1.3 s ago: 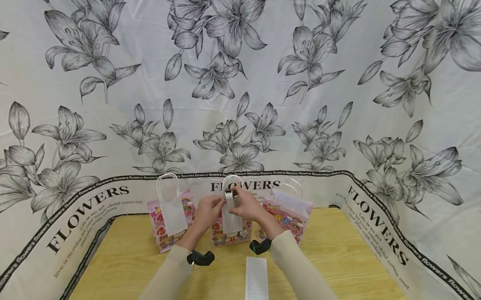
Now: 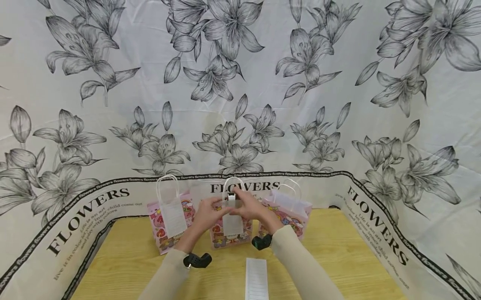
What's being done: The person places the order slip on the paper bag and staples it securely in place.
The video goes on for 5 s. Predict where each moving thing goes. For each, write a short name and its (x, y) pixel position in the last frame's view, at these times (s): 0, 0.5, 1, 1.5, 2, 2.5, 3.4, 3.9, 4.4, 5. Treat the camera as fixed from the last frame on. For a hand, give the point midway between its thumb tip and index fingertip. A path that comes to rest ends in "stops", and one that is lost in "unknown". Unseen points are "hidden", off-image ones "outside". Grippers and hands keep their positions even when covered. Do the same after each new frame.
small white stapler: (232, 202) (232, 203) (232, 203) (232, 205) (231, 204) (231, 203) (230, 203) (233, 202) (246, 204) (253, 236)
right hand: (236, 202) (240, 210) (237, 209) (238, 211) (239, 211) (239, 212) (235, 203) (236, 200) (246, 206) (255, 239)

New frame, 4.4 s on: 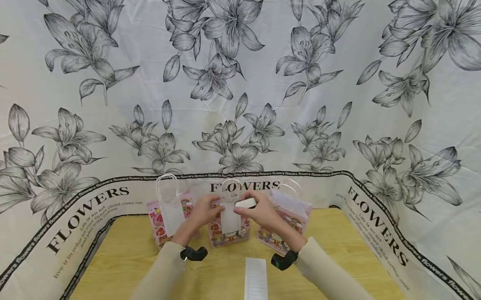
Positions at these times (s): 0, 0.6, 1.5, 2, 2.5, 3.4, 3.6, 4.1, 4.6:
small white stapler: (245, 204) (253, 237) (287, 273) (289, 282) (288, 284) (289, 287) stops
left hand: (232, 204) (229, 200) (220, 216) (217, 245) (231, 267) (257, 256) stops
right hand: (245, 206) (254, 239) (287, 271) (290, 280) (289, 282) (290, 285) (290, 285) (289, 285) (307, 247)

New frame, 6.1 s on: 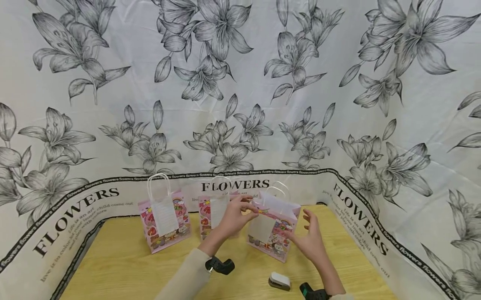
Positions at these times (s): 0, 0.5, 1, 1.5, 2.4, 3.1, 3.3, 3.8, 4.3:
pink cartoon paper bag: (273, 227) (272, 228) (269, 231) (267, 233) stops
right hand: (300, 218) (291, 207) (287, 211) (285, 212) (282, 208) (283, 214) (283, 211) (293, 255) (283, 276)

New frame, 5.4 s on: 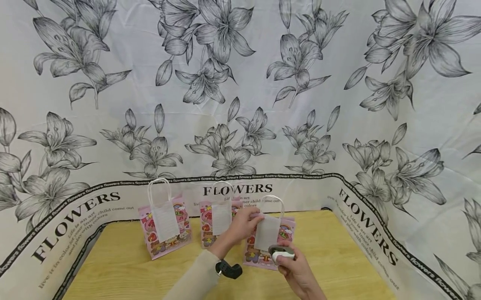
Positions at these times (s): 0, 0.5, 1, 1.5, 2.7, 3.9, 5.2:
small white stapler: (282, 253) (276, 231) (273, 229) (263, 231) (271, 213) (274, 220) (267, 219)
pink cartoon paper bag: (269, 242) (269, 243) (268, 243) (268, 243) (268, 242) (268, 245) (261, 248)
white order slip: (267, 234) (263, 237) (263, 239) (263, 240) (267, 236) (268, 239) (261, 242)
right hand: (283, 249) (275, 231) (273, 227) (268, 225) (276, 214) (277, 224) (268, 227)

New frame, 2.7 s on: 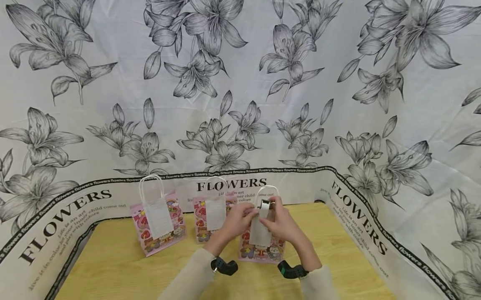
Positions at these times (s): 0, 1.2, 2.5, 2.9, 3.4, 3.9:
right hand: (270, 209) (271, 219) (262, 222) stops

